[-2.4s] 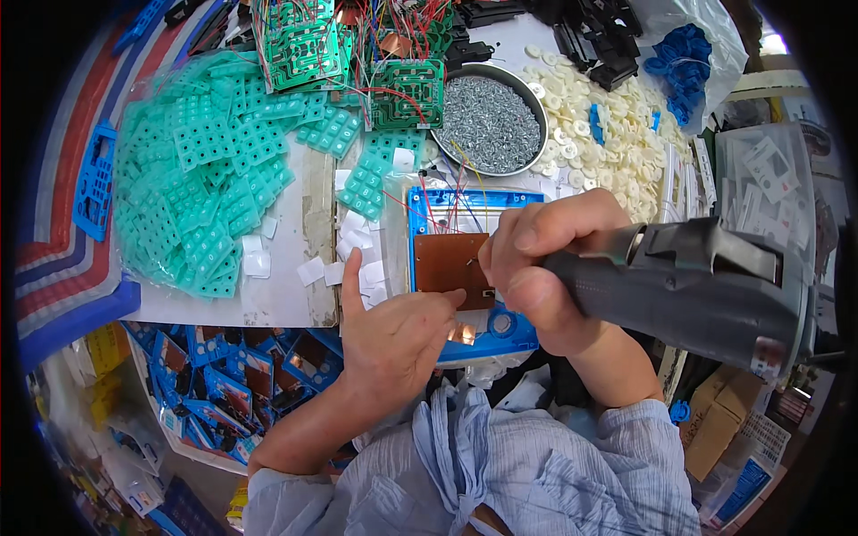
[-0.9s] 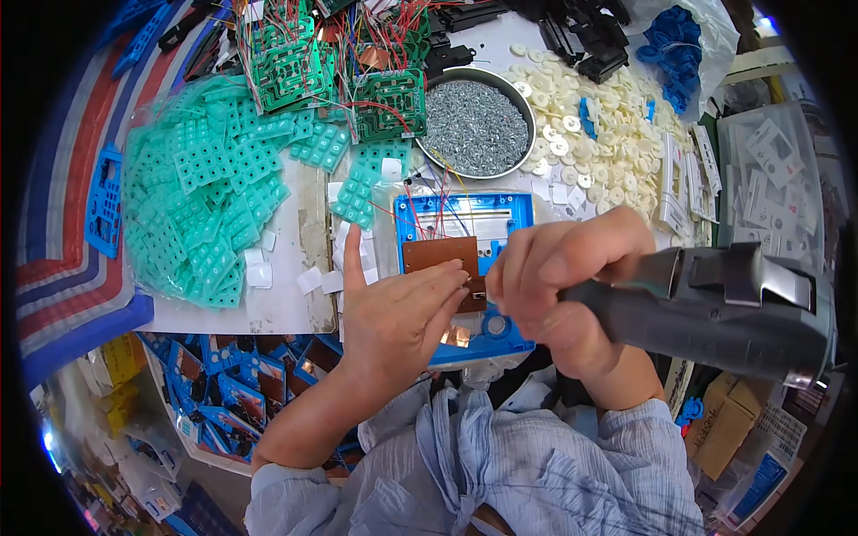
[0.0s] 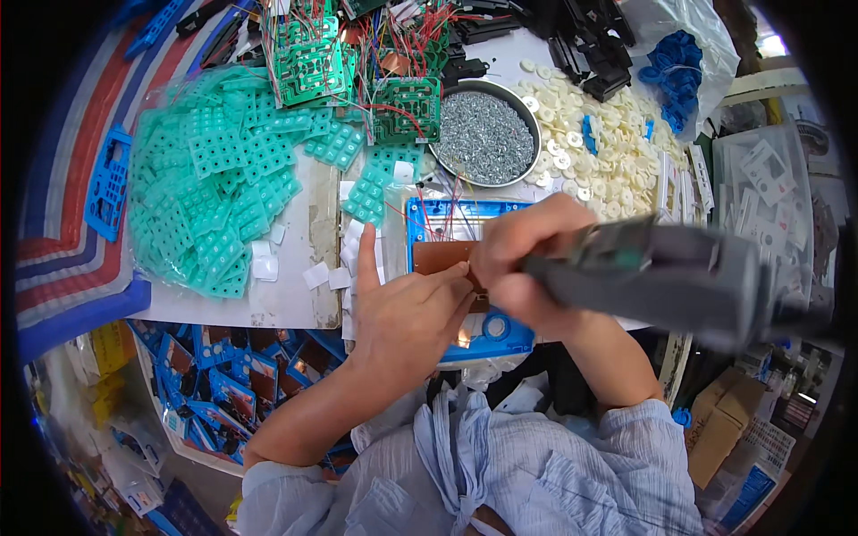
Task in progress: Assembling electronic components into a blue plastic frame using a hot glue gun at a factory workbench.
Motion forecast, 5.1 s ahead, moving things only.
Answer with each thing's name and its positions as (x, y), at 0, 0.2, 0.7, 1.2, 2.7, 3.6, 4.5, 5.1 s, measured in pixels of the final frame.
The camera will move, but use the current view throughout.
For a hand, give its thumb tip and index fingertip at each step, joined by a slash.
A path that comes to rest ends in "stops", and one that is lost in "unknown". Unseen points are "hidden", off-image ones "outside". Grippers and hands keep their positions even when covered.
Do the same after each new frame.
dark gray electric screwdriver: (643, 279) (701, 321) (708, 341) (714, 291) (621, 352) (584, 274) (744, 207) (744, 207)
left hand: (457, 300)/(461, 283) (458, 304)/(461, 290) (464, 311)/(466, 300) (485, 264)/(490, 247) (433, 286)/(432, 269) (355, 297)/(358, 284) (428, 342)/(446, 332) (445, 337)/(444, 353)
right hand: (489, 298)/(515, 253) (600, 382)/(596, 293) (619, 408)/(619, 316) (710, 334)/(683, 260) (485, 393)/(501, 329) (405, 294)/(445, 251) (675, 266)/(758, 220) (473, 345)/(472, 327)

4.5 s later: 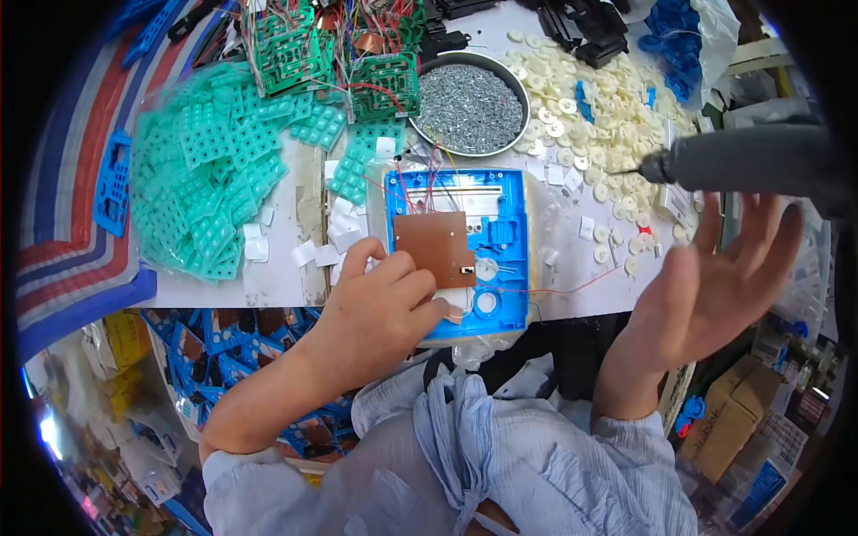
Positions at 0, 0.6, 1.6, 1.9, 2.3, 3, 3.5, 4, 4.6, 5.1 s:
small copper foil piece: (452, 314) (450, 312) (440, 316) (438, 321) (437, 318) (436, 319) (436, 318) (469, 305) (475, 300) (467, 294)
left hand: (419, 319)/(436, 307) (434, 313)/(435, 330) (430, 322)/(434, 327) (427, 325)/(429, 327) (422, 323)/(423, 327) (427, 332)/(424, 328) (435, 328)/(429, 324) (460, 320)/(456, 318) (469, 325)/(461, 316) (460, 310)/(452, 305)
right hand: (673, 230)/(768, 179) (464, 321)/(461, 302) (461, 326)/(455, 304) (461, 326)/(449, 307) (462, 325)/(451, 306) (458, 324)/(451, 305) (460, 335)/(449, 311) (476, 326)/(483, 311) (483, 318)/(483, 305) (483, 315)/(478, 302)

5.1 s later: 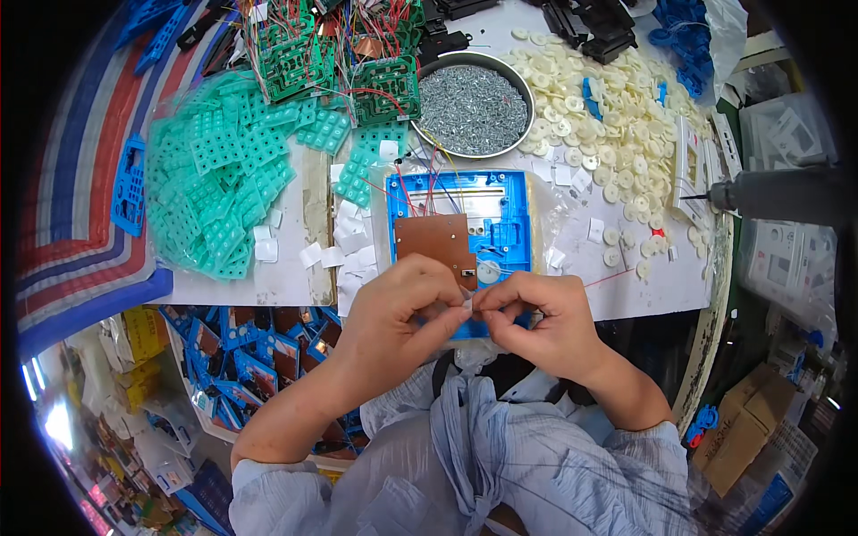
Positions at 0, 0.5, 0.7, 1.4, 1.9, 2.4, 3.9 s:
small copper foil piece: (468, 297) (447, 302) (428, 306) (432, 311) (433, 304) (427, 308) hidden
left hand: (461, 313)/(453, 308) (429, 321)/(439, 304) (410, 333)/(426, 314) (402, 343)/(421, 328) (406, 332)/(420, 315) (383, 318)/(375, 307) (425, 304)/(422, 295)
right hand: (485, 319)/(481, 305) (480, 325)/(478, 312) (474, 339)/(466, 324) (464, 336)/(454, 316) (449, 348)/(448, 317) (453, 355)/(442, 307) (467, 350)/(434, 305)

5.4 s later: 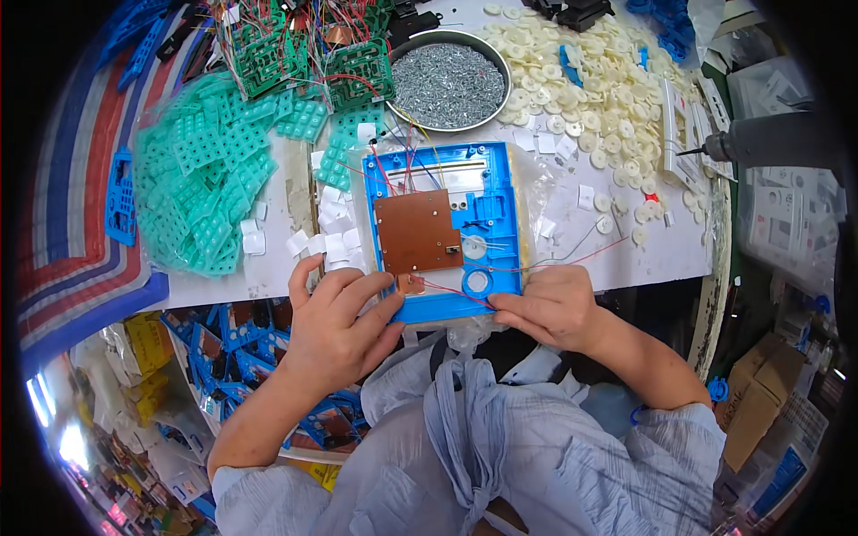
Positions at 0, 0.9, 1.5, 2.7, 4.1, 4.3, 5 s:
blue plastic frame with brown circuit board: (444, 233) (442, 234) (438, 233) (440, 247) (431, 246) stops
bunch of thin colored wires: (402, 169) (402, 169) (402, 169) (393, 177) (382, 167) (387, 162) (379, 167)
left hand: (390, 329)/(400, 301) (444, 336)/(464, 320) (468, 340)/(495, 317) (399, 224)/(389, 201) (373, 170)/(378, 154) (383, 171)/(388, 155) (378, 179)/(377, 158)
right hand: (497, 321)/(496, 304) (505, 324)/(499, 304) (517, 313)/(502, 301) (447, 169)/(454, 157) (411, 177)/(415, 170) (417, 180)/(420, 174) (403, 193)/(401, 185)

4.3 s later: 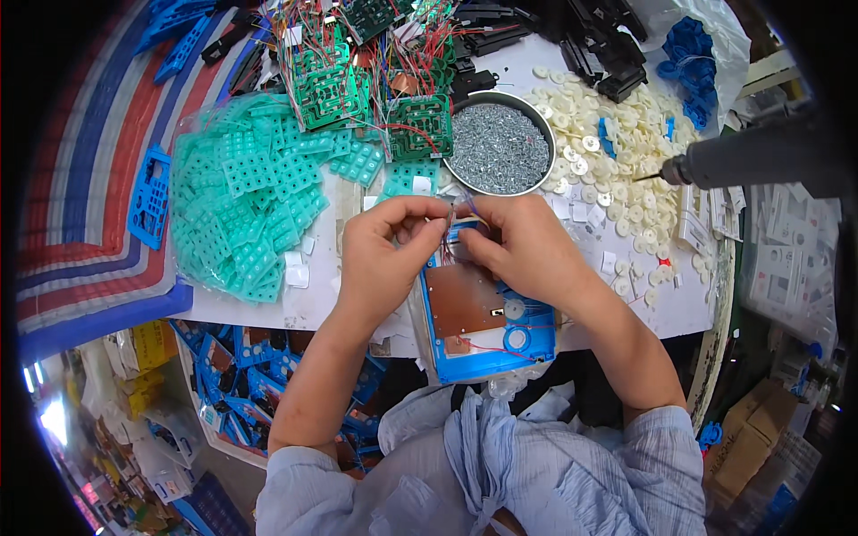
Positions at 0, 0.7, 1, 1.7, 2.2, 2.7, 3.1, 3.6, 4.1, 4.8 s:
bunch of thin colored wires: (449, 222) (442, 226) (450, 242) (437, 252) (434, 257) (458, 256) (434, 260) (448, 263) (461, 266) (441, 267)
left hand: (436, 225)/(442, 210) (431, 232)/(434, 214) (434, 246)/(433, 230) (423, 242)/(417, 204) (424, 243)/(422, 212) (457, 243)/(448, 231) (420, 233)/(408, 221) (501, 281)/(502, 269) (441, 307)/(454, 292) (431, 272)/(420, 265)
right hand: (468, 238)/(468, 231) (454, 249)/(450, 239) (462, 242)/(465, 243) (455, 357)/(451, 347) (452, 374)/(442, 361) (507, 239)/(506, 214) (472, 296)/(478, 287) (528, 312)/(526, 289) (510, 281)/(516, 270) (523, 332)/(521, 317)

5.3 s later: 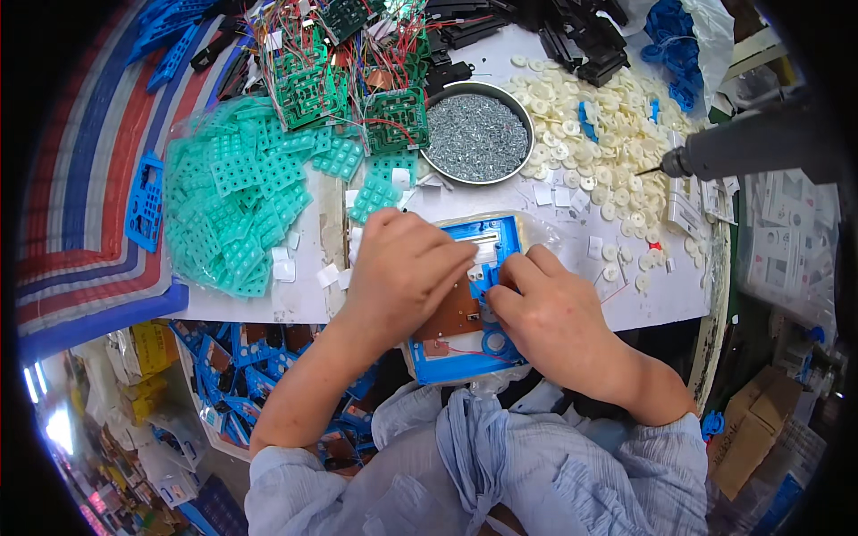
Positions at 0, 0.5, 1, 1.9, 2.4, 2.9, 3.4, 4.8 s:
bunch of thin colored wires: (476, 257) hidden hidden hidden hidden hidden (458, 262) (446, 260)
left hand: (456, 266)/(464, 253) (461, 281)/(462, 275) (471, 298)/(469, 287) (466, 259)/(454, 250) (461, 256)/(453, 247) (465, 261)/(460, 254) (442, 244)/(447, 234) (435, 267)/(437, 259)
right hand: (510, 316)/(509, 305) (499, 324)/(499, 315) (510, 324)/(508, 312) (487, 277)/(490, 269) (512, 310)/(500, 287) (503, 310)/(486, 274) (499, 309)/(479, 270) (475, 286)/(461, 259)

